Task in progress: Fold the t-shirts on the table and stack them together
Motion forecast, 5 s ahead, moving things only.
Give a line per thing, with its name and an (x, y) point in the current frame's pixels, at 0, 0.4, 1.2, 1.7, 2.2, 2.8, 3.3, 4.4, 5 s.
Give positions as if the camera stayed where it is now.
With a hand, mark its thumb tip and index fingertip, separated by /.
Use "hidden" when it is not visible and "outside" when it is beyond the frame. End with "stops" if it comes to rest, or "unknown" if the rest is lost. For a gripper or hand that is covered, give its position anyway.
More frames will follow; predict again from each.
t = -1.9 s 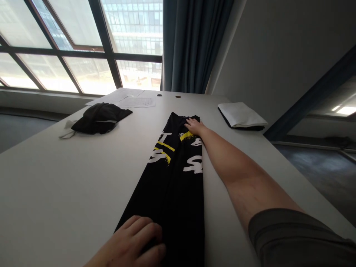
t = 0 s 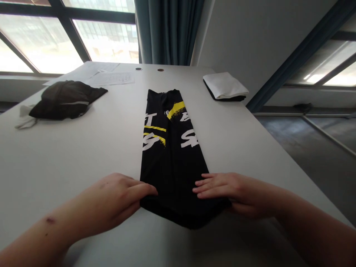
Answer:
black t-shirt with yellow and white print: (171, 152) (178, 171) (176, 155) (176, 155) (178, 158) (175, 152) (175, 143) (176, 158) (175, 165)
left hand: (137, 195)/(156, 197) (144, 218)/(144, 219) (145, 158)/(146, 157) (140, 153)/(142, 150) (159, 192)/(168, 174) (153, 130)/(155, 123) (155, 104)/(152, 97) (161, 118)/(158, 109) (152, 116)/(152, 101)
right hand: (222, 204)/(196, 201) (241, 224)/(219, 229) (204, 157)/(205, 157) (210, 153)/(209, 153) (201, 180)/(191, 163) (196, 134)/(191, 125) (179, 105)/(178, 99) (179, 117)/(178, 110) (182, 114)/(180, 106)

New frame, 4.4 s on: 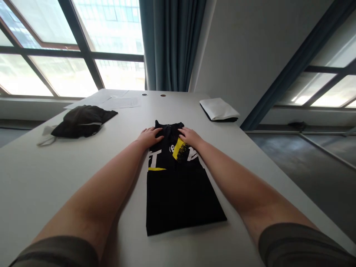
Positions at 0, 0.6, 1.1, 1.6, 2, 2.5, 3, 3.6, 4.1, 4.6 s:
black t-shirt with yellow and white print: (177, 174) (176, 182) (176, 181) (178, 192) (178, 190) (177, 190) (182, 186) (178, 181) (180, 176) (187, 214)
left hand: (163, 137)/(161, 128) (156, 135)/(156, 122) (155, 131)/(147, 117) (151, 169)/(157, 170) (159, 159)/(164, 154) (156, 165)/(155, 149) (161, 220)/(173, 191) (151, 208)/(162, 207) (148, 197)/(155, 195) (145, 223)/(156, 222)
right hand: (179, 135)/(178, 129) (182, 133)/(180, 126) (186, 130)/(188, 123) (200, 160)/(195, 165) (185, 159)/(176, 149) (182, 161)/(178, 148) (195, 178)/(188, 165) (217, 206)/(203, 204) (219, 199)/(204, 199) (242, 238)/(234, 245)

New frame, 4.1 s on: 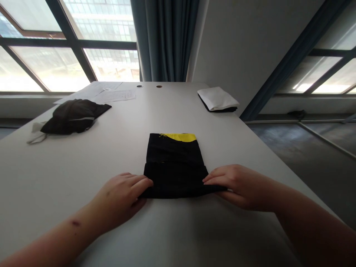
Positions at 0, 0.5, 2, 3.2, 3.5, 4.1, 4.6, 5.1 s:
black t-shirt with yellow and white print: (176, 169) (181, 208) (180, 190) (177, 189) (177, 189) (174, 190) (179, 190) (179, 190)
left hand: (144, 192)/(151, 189) (137, 218)/(149, 217) (166, 191)/(161, 164) (164, 199)/(174, 176) (166, 200)/(173, 173) (148, 171)/(148, 157) (159, 199)/(175, 183) (159, 202)/(173, 191)
right hand: (216, 190)/(201, 191) (237, 230)/(229, 236) (189, 176)/(182, 160) (185, 192)/(177, 165) (185, 196)/(175, 170) (186, 212)/(170, 183) (188, 187)/(179, 164) (193, 176)/(182, 164)

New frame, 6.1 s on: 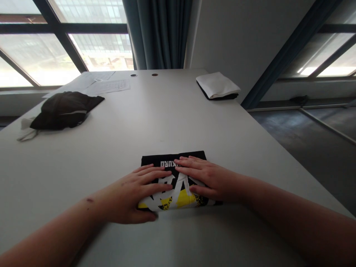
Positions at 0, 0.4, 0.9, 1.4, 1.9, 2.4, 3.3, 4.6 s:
black t-shirt with yellow and white print: (177, 182) (178, 182) (169, 219) (150, 209) (145, 201) (182, 82) (216, 83) (219, 82)
left hand: (154, 216)/(173, 188) (153, 177)/(161, 162) (165, 187)/(165, 173) (155, 175)/(150, 180) (149, 168)/(149, 170) (144, 167)/(147, 157) (142, 167)/(147, 159) (66, 113)/(66, 111)
right hand: (189, 190)/(173, 171) (195, 158)/(191, 151) (187, 177)/(184, 175) (193, 193)/(174, 176) (182, 178)/(165, 168) (194, 70)/(187, 58) (214, 99)/(218, 90) (185, 157)/(178, 149)

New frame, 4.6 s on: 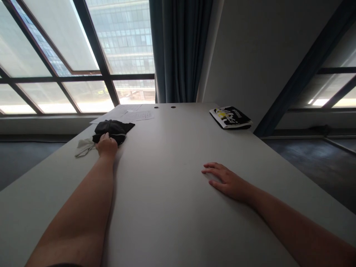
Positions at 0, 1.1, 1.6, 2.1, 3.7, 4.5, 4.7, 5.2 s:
black Nike t-shirt: (112, 131) (197, 155) (192, 157) (194, 173) (207, 207) (216, 173) (210, 180) (200, 210)
left hand: (112, 137)/(110, 135) (188, 172)/(193, 161) (160, 151)/(164, 147) (158, 148)/(156, 144) (147, 169)/(141, 169) (130, 155)/(128, 150) (131, 160)/(133, 162) (149, 172)/(148, 162)
right hand: (209, 181)/(201, 173) (220, 182)/(203, 166) (217, 174)/(211, 177) (213, 193)/(209, 194) (230, 200)/(215, 182) (262, 160)/(258, 155) (250, 182)/(246, 187) (225, 190)/(215, 179)

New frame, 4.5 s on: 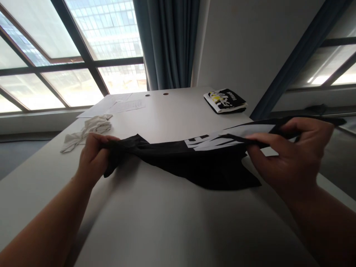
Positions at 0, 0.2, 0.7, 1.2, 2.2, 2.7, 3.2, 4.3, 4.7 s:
black Nike t-shirt: (200, 159) (195, 167) (188, 197) (180, 201) (179, 169) (190, 170) (157, 190) (166, 179) (161, 180)
left hand: (112, 147)/(110, 142) (115, 152)/(119, 155) (138, 163)/(137, 153) (144, 165)/(140, 170) (157, 177)/(163, 158) (148, 164)/(153, 160) (117, 149)/(117, 144) (135, 150)/(129, 141) (118, 146)/(112, 143)
right hand: (250, 143)/(247, 138) (236, 167)/(233, 172) (214, 175)/(204, 165) (213, 200)/(205, 192) (207, 192)/(196, 173) (219, 172)/(220, 168) (210, 216)/(204, 220) (192, 134)/(193, 131) (194, 130)/(193, 120)

